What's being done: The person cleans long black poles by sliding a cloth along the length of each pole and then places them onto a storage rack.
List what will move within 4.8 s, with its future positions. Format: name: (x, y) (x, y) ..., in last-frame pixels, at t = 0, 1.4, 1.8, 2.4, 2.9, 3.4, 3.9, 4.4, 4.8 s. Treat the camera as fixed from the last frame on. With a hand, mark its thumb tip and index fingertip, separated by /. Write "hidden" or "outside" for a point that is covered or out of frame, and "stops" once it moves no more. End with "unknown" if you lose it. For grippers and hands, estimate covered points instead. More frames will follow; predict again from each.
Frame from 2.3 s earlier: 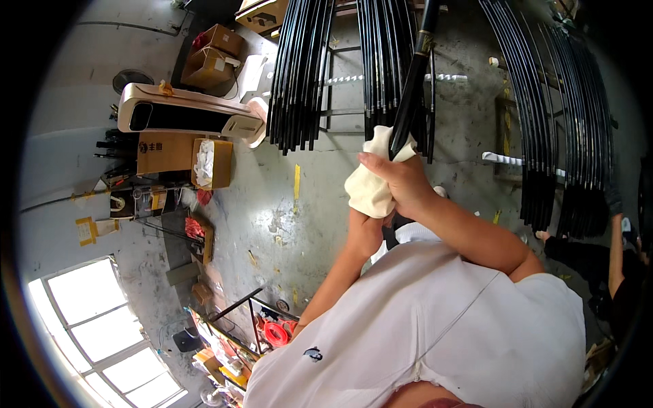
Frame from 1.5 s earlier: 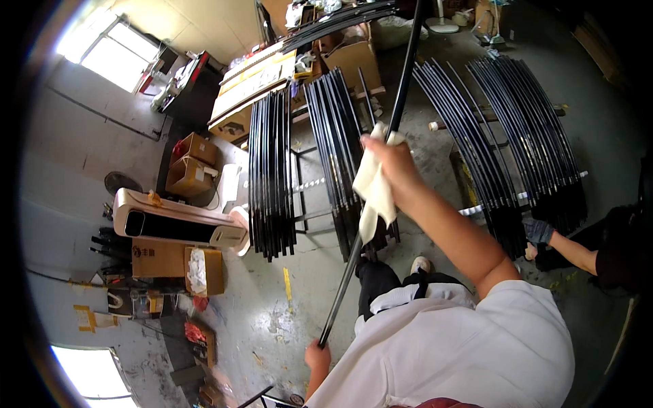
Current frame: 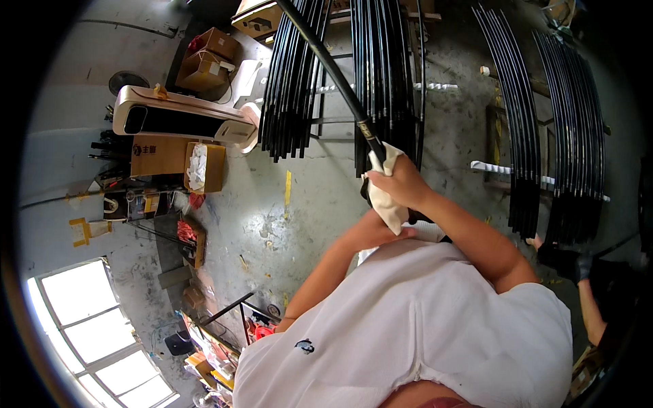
white cleaning cloth: (386, 194) (463, 236) (450, 215) (443, 204) (440, 204) (372, 151) (333, 172) (402, 89) (511, 5)
long black pole: (321, 53) (358, 69) hidden hidden hidden hidden hidden hidden hidden
long black pole: hidden (310, 79) (310, 79) (310, 79) (314, 83) (325, 70) (369, 61) (416, 97) (447, 125)
left hand: (413, 232)/(415, 200) (374, 120)/(363, 111) (366, 126)/(355, 118) (321, 137)/(312, 130) (320, 136)/(316, 137) (358, 168)/(350, 167) (345, 217)/(336, 214) (310, 278)/(306, 282) (288, 319)/(283, 321)
right hand: (369, 173)/(376, 168) (464, 232)/(471, 227) (449, 208)/(457, 205) (440, 196)/(457, 184) (440, 192)/(450, 187) (378, 151)/(372, 155) (333, 135)/(334, 144) (426, 39)/(416, 61) outside

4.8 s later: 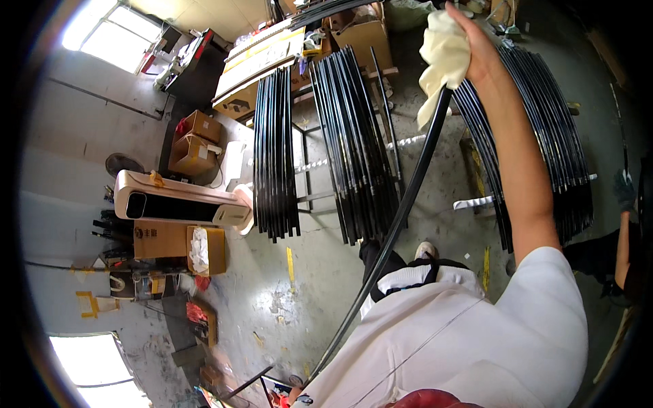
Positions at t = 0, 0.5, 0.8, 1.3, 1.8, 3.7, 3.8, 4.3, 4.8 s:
white cleaning cloth: (444, 56) (378, 112) (363, 221) (378, 261) (443, 226) (432, 238) (429, 240) (428, 243) (429, 247)
long black pole: (413, 189) (381, 166) (367, 114) (287, 128) (309, 140) hidden hidden hidden hidden
left hand: (310, 384)/(305, 387) (353, 312)/(342, 310) (391, 257)/(376, 240) (351, 204)/(356, 198) (340, 212)/(332, 209) (289, 211)/(287, 210) (287, 216)/(285, 214) (288, 210)/(288, 210) (293, 207)/(289, 210)
right hand: (449, 5)/(449, 22) (364, 49)/(360, 62) (350, 215)/(352, 204) (362, 254)/(365, 245) (436, 223)/(438, 218) (429, 231)/(433, 227) (427, 232)/(431, 229) (424, 236)/(427, 235) (427, 238)/(431, 234)

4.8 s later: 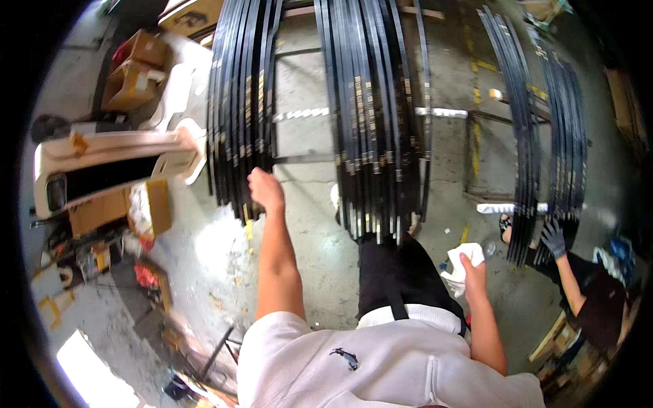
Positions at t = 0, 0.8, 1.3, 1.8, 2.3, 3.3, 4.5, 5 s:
white cleaning cloth: (461, 264) (394, 254) (515, 212) (626, 175) (539, 301) (475, 349) (486, 270) (477, 274)
long black pole: (269, 82) (476, 99) (482, 201) (494, 258) (539, 226) (584, 244) (348, 106) (338, 96)
left hand: (266, 172)/(260, 175) (405, 278)/(392, 266) (326, 343)/(318, 345) (300, 370)/(295, 371) (414, 311)/(403, 303) (472, 346)/(478, 323) (364, 204)/(351, 196) (367, 180)/(354, 166)
right hand: (462, 255)/(464, 248) (414, 249)/(405, 239) (554, 166)/(536, 170) unknown

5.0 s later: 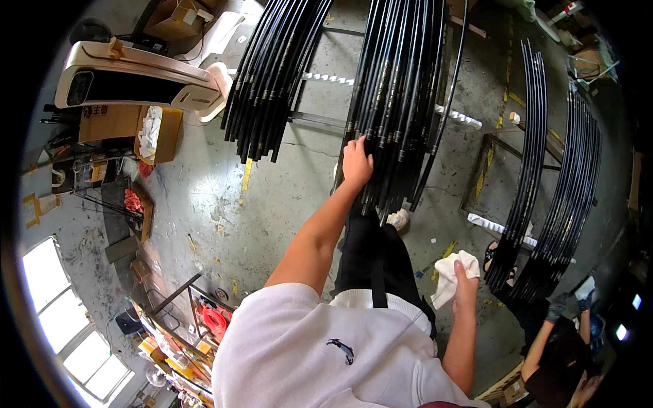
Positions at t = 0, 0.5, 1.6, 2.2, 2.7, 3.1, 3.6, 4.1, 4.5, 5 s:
white cleaning cloth: (450, 275) hidden (434, 246) (337, 241) (555, 142) (631, 150) (506, 281) (549, 242) (388, 306) (396, 278)
long black pole: hidden hidden (287, 67) (447, 70) (455, 200) (468, 233) (509, 195) (527, 192) (536, 194) (360, 85)
left hand: (370, 155)/(362, 138) (299, 140)/(291, 129) (276, 136)/(265, 136) (353, 265)/(345, 256) (273, 321)/(268, 320) (272, 324)/(266, 324) (377, 277)/(366, 275) (367, 280)/(354, 281) (395, 294)/(387, 283) (418, 248)/(410, 245)

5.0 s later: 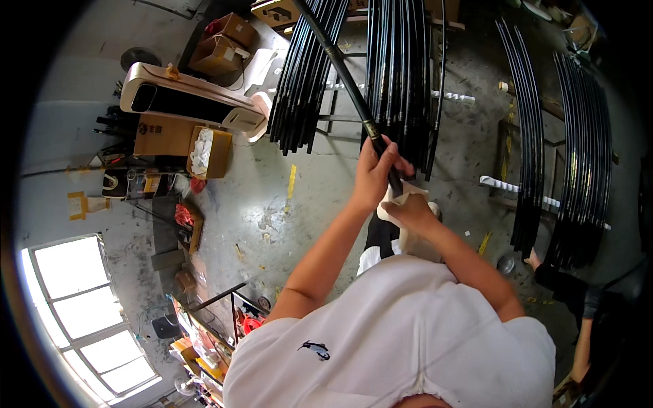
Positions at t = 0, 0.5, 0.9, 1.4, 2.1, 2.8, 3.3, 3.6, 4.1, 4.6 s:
white cleaning cloth: (400, 204) (460, 226) (462, 241) (454, 226) (441, 209) (444, 212) (381, 154) (356, 184) (478, 71) (518, 37)
long black pole: (335, 56) (377, 80) (393, 79) hidden hidden hidden hidden hidden hidden hidden
long black pole: hidden hidden hidden hidden hidden (323, 88) (371, 78) (398, 71) (441, 143) (430, 152)
left hand: (393, 144)/(390, 148) (379, 145)/(372, 142) (400, 141)/(392, 134) (370, 136)/(360, 124) (321, 128)/(320, 118) (319, 135)/(313, 136) (361, 188)/(353, 178) (365, 221)/(357, 215) (315, 304)/(309, 305) (306, 295)/(297, 294)
right hand: (384, 203)/(392, 194) (452, 219)/(456, 219) (458, 235)/(461, 232) (451, 219)/(456, 218) (439, 208)/(446, 207) (447, 202)/(451, 203) (385, 159)/(378, 160) (366, 144)/(361, 152) (505, 27)/(489, 39) outside/(537, 4)

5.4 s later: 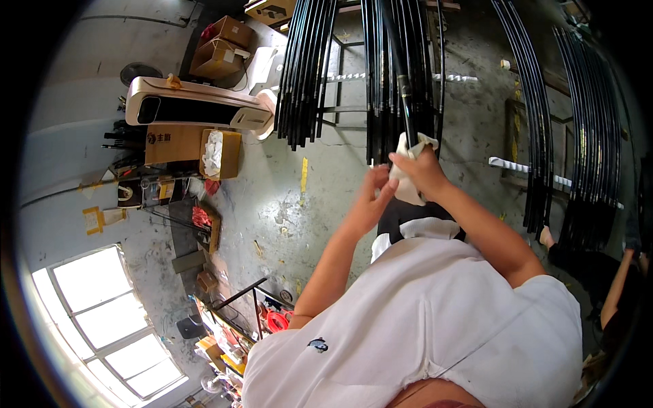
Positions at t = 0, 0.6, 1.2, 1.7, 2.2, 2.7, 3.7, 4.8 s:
white cleaning cloth: (407, 173) (454, 194) (475, 214) (473, 194) (444, 185) (455, 192) (380, 132) (427, 83)
long black pole: (396, 46) (332, 55) (379, 70) hidden hidden hidden hidden hidden
long black pole: hidden hidden hidden hidden hidden hidden (377, 54) (420, 109)
left hand: (396, 183)/(387, 168) (367, 123)/(363, 125) (400, 128)/(390, 117) (368, 124)/(358, 113) (330, 128)/(325, 124) (321, 122)/(317, 115) (375, 162)/(366, 154) (322, 285)/(315, 290)
right hand: (391, 156)/(396, 155) (445, 190)/(453, 186) (471, 204)/(476, 199) (470, 182)/(476, 177) (443, 175)/(451, 170) (454, 183)/(463, 177) (385, 134)/(378, 138) (434, 44)/(433, 55)

